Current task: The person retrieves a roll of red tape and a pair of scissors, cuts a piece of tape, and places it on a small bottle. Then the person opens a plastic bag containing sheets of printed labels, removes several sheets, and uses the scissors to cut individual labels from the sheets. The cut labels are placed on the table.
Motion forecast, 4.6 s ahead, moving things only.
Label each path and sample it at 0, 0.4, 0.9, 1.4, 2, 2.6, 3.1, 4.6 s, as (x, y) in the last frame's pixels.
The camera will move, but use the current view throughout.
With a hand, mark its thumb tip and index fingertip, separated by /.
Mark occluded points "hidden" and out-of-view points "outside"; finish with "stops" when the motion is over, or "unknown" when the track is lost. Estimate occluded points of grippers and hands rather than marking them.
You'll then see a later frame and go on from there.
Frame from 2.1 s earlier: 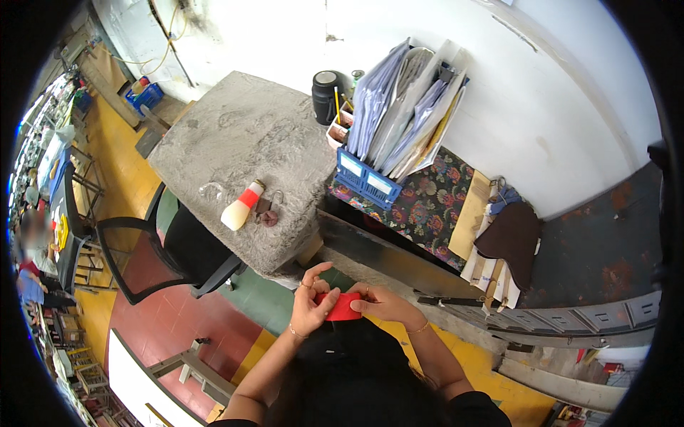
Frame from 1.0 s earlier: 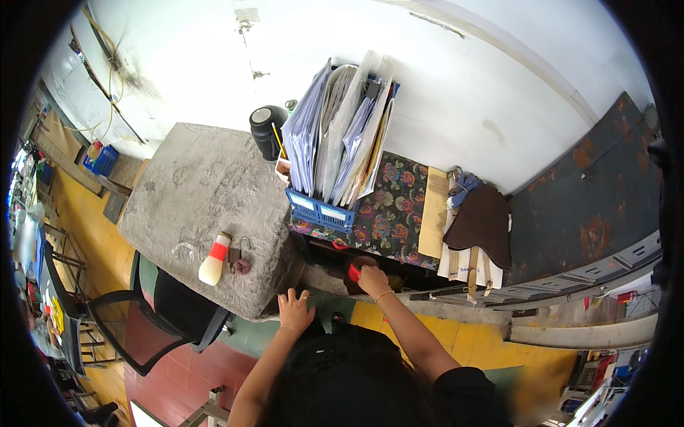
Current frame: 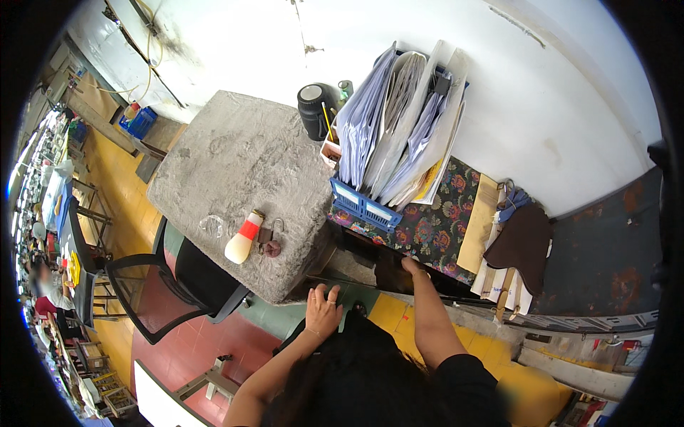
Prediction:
dark metal cabinet door: (361, 286) (368, 288) (381, 263) (371, 259) (387, 260) hidden hidden hidden
clear plastic folder of label sheets: hidden hidden hidden hidden hidden hidden (384, 107) (482, 128)
left hand: (341, 308)/(338, 284) (347, 298)/(346, 280) (344, 287)/(347, 263) (310, 300)/(312, 280) (319, 253)/(324, 222) (378, 193)/(399, 174) (342, 147)/(340, 126) (390, 154)/(402, 120)
right hand: (406, 256)/(410, 247) (395, 276)/(396, 264) (373, 276)/(378, 263) (371, 264)/(387, 254) (361, 267)/(371, 270) (373, 197)/(384, 200) (398, 187)/(430, 154) (467, 209)/(478, 203)

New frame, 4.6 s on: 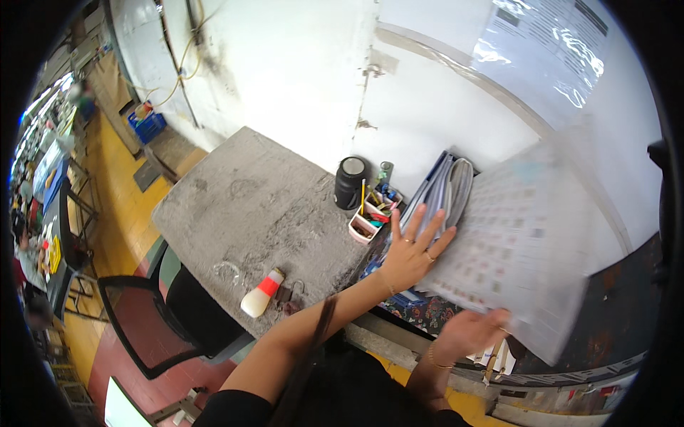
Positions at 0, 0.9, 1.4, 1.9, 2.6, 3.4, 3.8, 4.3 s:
clear plastic folder of label sheets: (513, 246) (301, 220) (225, 243) (235, 227) (237, 220) (173, 248) (172, 256) (167, 243)
left hand: (431, 249)/(452, 228) (229, 283)/(254, 263) (210, 337)/(205, 306) (216, 334)/(204, 300) (218, 324)/(212, 292) (201, 321)/(187, 301) (187, 328)/(181, 302) (180, 329)/(177, 301)
right hand: (492, 306)/(498, 300) (448, 233)/(426, 201) (388, 213)/(364, 191) (398, 214)/(375, 191) (377, 200)/(363, 175) (286, 227)/(284, 227) (268, 269)/(268, 267) (253, 264)/(252, 269)

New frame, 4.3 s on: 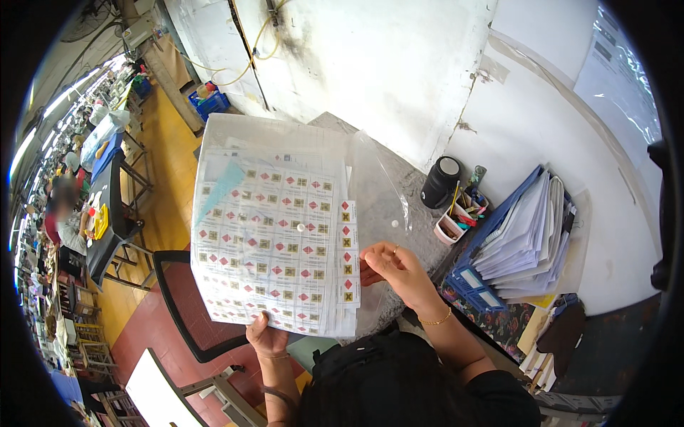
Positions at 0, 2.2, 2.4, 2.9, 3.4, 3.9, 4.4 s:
clear plastic folder of label sheets: (278, 226) (285, 205) (292, 197) (305, 202) (307, 181) stops
sheet of red and yellow printed labels: (348, 251) (315, 219) (347, 199) (358, 222) (349, 215) (308, 261) (303, 247)
small red scissors: (466, 220) (466, 220) (466, 220) (466, 220) (466, 220) (466, 220) (482, 208)
left hand: (261, 317)/(260, 286) (284, 257)/(285, 240) (286, 235)/(288, 226) (285, 243)/(283, 242) (304, 239)/(300, 237) (296, 280)/(297, 267) (311, 288)/(294, 258)
right hand: (369, 256)/(363, 261) (347, 212)/(352, 218) (368, 197)/(370, 202) (380, 222)/(379, 223) (380, 212)/(377, 207) (418, 230)/(423, 229) (466, 210)/(476, 209)

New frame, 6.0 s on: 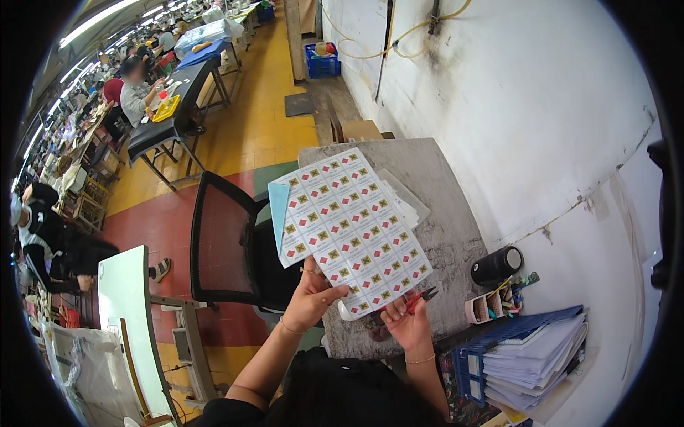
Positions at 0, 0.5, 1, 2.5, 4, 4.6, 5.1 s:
sheet of red and yellow printed labels: (351, 230) (354, 225) (356, 227) (346, 239) (359, 240) (360, 237) (360, 249)
small red scissors: (418, 300) (430, 300) (432, 298) (363, 304) (365, 305) (366, 303) (371, 317)
left hand: (348, 290)/(327, 240) (298, 253)/(289, 236) (279, 246)/(292, 250) (318, 275)/(320, 254) (330, 287)/(340, 267) (332, 289)/(340, 266) (332, 274)/(324, 235)
right hand: (419, 300)/(409, 289) (405, 293)/(407, 281) (413, 288)/(414, 291) (355, 309)/(368, 293) (356, 309)/(368, 292) (360, 307)/(369, 289) (363, 326)/(372, 306)

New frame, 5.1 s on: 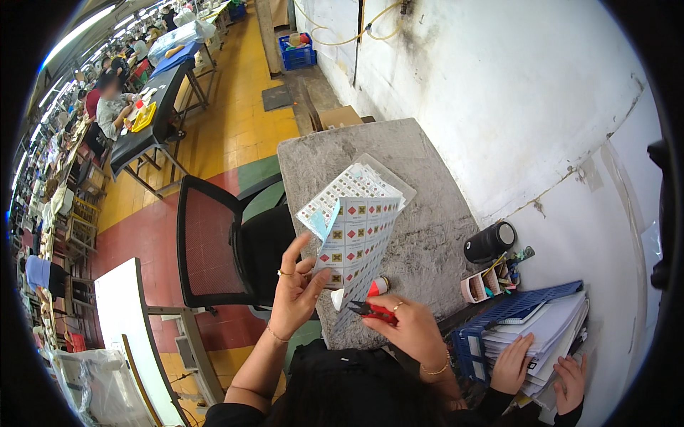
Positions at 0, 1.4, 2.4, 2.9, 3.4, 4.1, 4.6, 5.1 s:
sheet of red and yellow printed labels: (356, 246) (377, 270) (371, 269) (371, 270) (374, 267) (380, 263) (346, 268) (360, 259)
small red scissors: (373, 312) (375, 301) (371, 299) (369, 300) (363, 297) (358, 294) (432, 275) (458, 277)
small cut label: hidden hidden hidden hidden hidden (358, 306) (331, 279) (336, 272)
left hand: (331, 273)/(318, 236) (353, 309)/(352, 266) (354, 310)/(355, 271) (359, 313)/(360, 275) (364, 314)/(365, 278) (364, 315)/(366, 278) (340, 288)/(335, 254) (344, 278)/(339, 247)
right hand: (366, 320)/(373, 300) (373, 306)/(377, 289) (372, 304)/(374, 291) (371, 304)/(370, 291) (372, 303)/(368, 290) (369, 302)/(364, 287) (427, 280)/(437, 268) (456, 281)/(466, 274)

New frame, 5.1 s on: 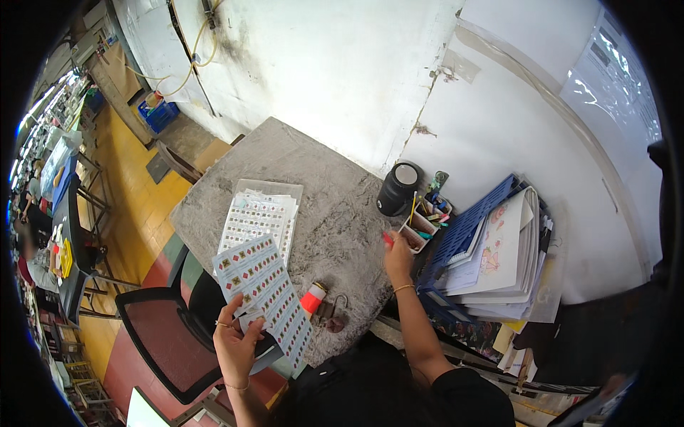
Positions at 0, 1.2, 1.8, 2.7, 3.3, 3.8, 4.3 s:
clear plastic folder of label sheets: (260, 219) (260, 219) (259, 232) (248, 236) (256, 231) (255, 230) (252, 228)
sheet of red and yellow printed labels: (265, 296) (301, 260) (339, 215) (298, 220) (336, 224) (335, 226) (321, 236)
small cut label: (249, 321) (254, 288) (288, 296) stops
left hand: (261, 321)/(242, 295) (263, 290)/(252, 273) (278, 266)/(258, 259) (306, 281)/(294, 264) (285, 273)/(283, 271) (273, 276)/(269, 276) (267, 272)/(261, 264)
right hand: (388, 245)/(394, 232) (325, 260)/(323, 259) (360, 226)/(362, 224) (314, 236)/(319, 227) (343, 241)/(348, 237) (341, 244)/(351, 242) (334, 256)/(343, 250)

